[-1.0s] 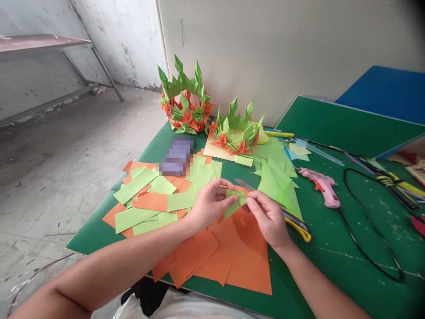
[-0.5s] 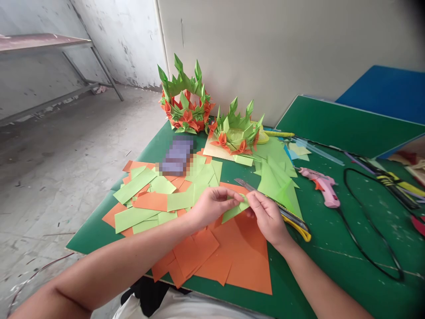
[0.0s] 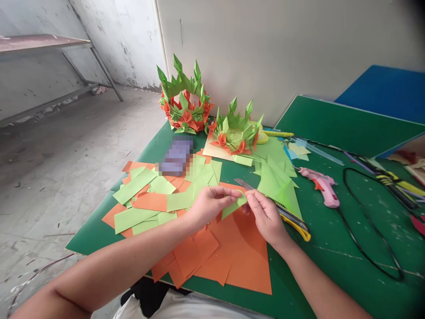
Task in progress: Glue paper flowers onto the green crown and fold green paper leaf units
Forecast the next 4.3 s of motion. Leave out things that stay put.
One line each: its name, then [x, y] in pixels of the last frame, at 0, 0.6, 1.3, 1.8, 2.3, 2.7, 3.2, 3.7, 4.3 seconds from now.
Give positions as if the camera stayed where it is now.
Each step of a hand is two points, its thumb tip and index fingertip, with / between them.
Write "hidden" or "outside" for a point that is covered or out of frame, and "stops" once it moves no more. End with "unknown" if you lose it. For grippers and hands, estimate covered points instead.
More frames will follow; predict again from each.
folded green paper leaf unit: [234, 206] [232, 208] [232, 212] [230, 196] [232, 191] [233, 194] stops
left hand: [238, 196]/[239, 196] [239, 198]/[240, 197] [242, 197]/[240, 194] [231, 186]/[234, 181] [234, 190]/[233, 179] [233, 188]/[232, 182] [236, 198]/[240, 187] stops
right hand: [251, 196]/[245, 206] [240, 200]/[239, 205] [245, 199]/[247, 212] [236, 211]/[244, 202] [238, 206]/[241, 207] [241, 205]/[239, 201] [243, 203]/[240, 205] stops

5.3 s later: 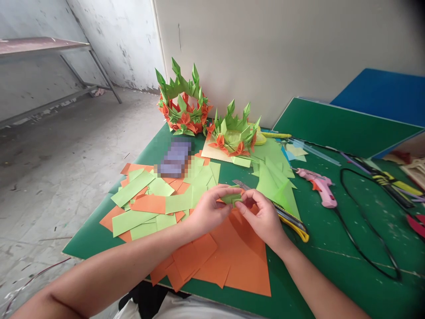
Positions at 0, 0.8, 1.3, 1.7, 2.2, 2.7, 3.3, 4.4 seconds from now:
left hand: [231, 207]/[242, 193] [233, 204]/[246, 199] [237, 207]/[246, 195] [240, 203]/[242, 191] [229, 205]/[237, 194] [238, 205]/[237, 201] [240, 204]/[236, 197] [239, 194]/[229, 188]
right hand: [238, 202]/[243, 205] [238, 202]/[243, 206] [240, 200]/[248, 209] [241, 201]/[249, 207] [243, 205]/[243, 194] [245, 200]/[245, 203] [243, 201]/[245, 202] [248, 199]/[243, 199]

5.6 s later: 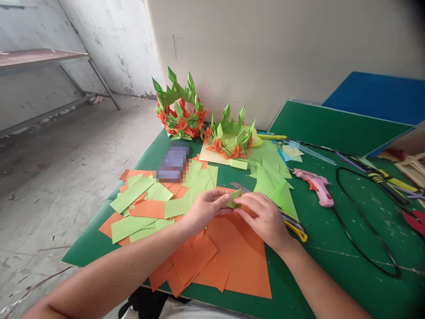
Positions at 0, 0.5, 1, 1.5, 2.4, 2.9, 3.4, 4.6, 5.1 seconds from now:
folded green paper leaf unit: [234, 198] [235, 199] [233, 201] [233, 203] [237, 210] [240, 215] [232, 196] stops
left hand: [233, 195]/[234, 196] [237, 202]/[237, 198] [238, 206]/[235, 199] [235, 196]/[235, 202] [242, 206]/[243, 205] [243, 208]/[239, 208] [234, 195]/[227, 196] [230, 192]/[227, 202] [235, 193]/[230, 202]
right hand: [239, 208]/[233, 203] [237, 209]/[235, 205] [238, 206]/[239, 206] [236, 211]/[235, 207] [239, 203]/[242, 206] [239, 203]/[243, 207] [241, 205]/[234, 203] stops

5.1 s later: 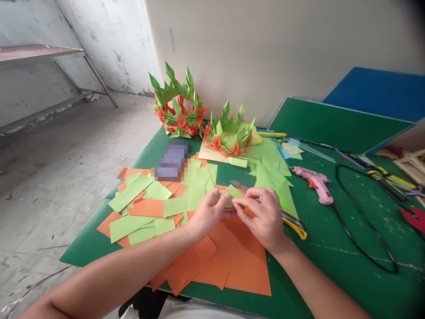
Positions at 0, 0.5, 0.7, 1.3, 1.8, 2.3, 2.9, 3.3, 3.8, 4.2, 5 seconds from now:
left hand: [234, 192]/[229, 200] [237, 196]/[230, 201] [241, 201]/[231, 199] [237, 199]/[231, 199] [234, 195]/[236, 199] [235, 194]/[232, 196] [232, 194]/[237, 195] [234, 196]/[237, 198] [238, 200]/[235, 205] [237, 200]/[234, 203] [232, 192]/[227, 193]
right hand: [238, 202]/[234, 200] [240, 200]/[239, 201] [241, 200]/[240, 198] [241, 202]/[246, 206] [234, 219]/[237, 202] [237, 205]/[236, 201] [240, 203]/[234, 198] [244, 198]/[243, 202] [243, 200]/[246, 205] [239, 200]/[241, 206] [241, 203]/[237, 201]

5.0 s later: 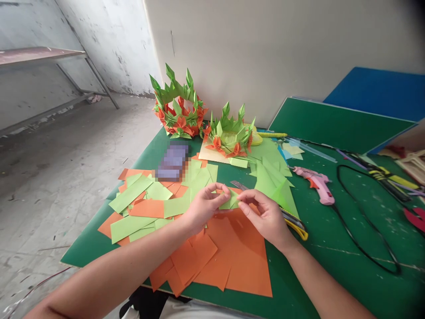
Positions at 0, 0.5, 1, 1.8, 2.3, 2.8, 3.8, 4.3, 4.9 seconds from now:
folded green paper leaf unit: [230, 200] [229, 204] [229, 210] [236, 214] [236, 213] [236, 213] [231, 198] [232, 199] [235, 200]
left hand: [232, 192]/[228, 194] [230, 206]/[236, 197] [229, 213]/[235, 200] [245, 215]/[240, 211] [245, 212]/[240, 209] [246, 214]/[242, 209] [237, 197]/[234, 205] [238, 199]/[233, 206] [239, 200]/[236, 205]
right hand: [242, 204]/[238, 201] [240, 211]/[228, 209] [235, 217]/[229, 216] [236, 207]/[238, 213] [236, 206]/[235, 206] [237, 206]/[237, 207] [240, 209]/[232, 208] [240, 207]/[236, 210] [242, 205]/[240, 206]

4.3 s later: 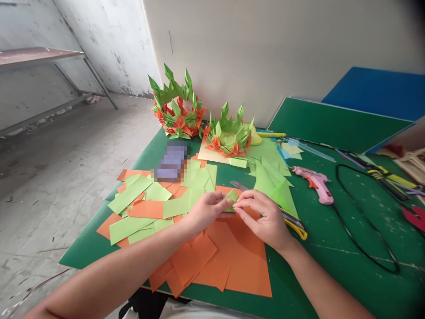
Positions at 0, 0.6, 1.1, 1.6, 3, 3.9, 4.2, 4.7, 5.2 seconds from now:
folded green paper leaf unit: [231, 199] [234, 200] [229, 191] [239, 206] [246, 221] [250, 223] [248, 218] [244, 215] [233, 199]
yellow and black utility knife: [287, 219] [287, 219] [268, 202] [263, 197] [270, 193] [252, 186] [255, 185] [319, 161] [319, 161]
left hand: [237, 199]/[232, 206] [238, 200]/[235, 206] [231, 193]/[229, 193] [241, 206]/[241, 203] [248, 222]/[247, 219] [252, 223]/[251, 226] [251, 219]/[249, 218] [248, 216]/[246, 216] [237, 199]/[237, 197]
right hand: [239, 207]/[235, 210] [241, 205]/[239, 207] [260, 202]/[265, 198] [258, 196]/[257, 186] [269, 185]/[265, 181] [252, 192]/[246, 179] [251, 196]/[247, 178] [318, 164]/[311, 157] [249, 209]/[240, 194]

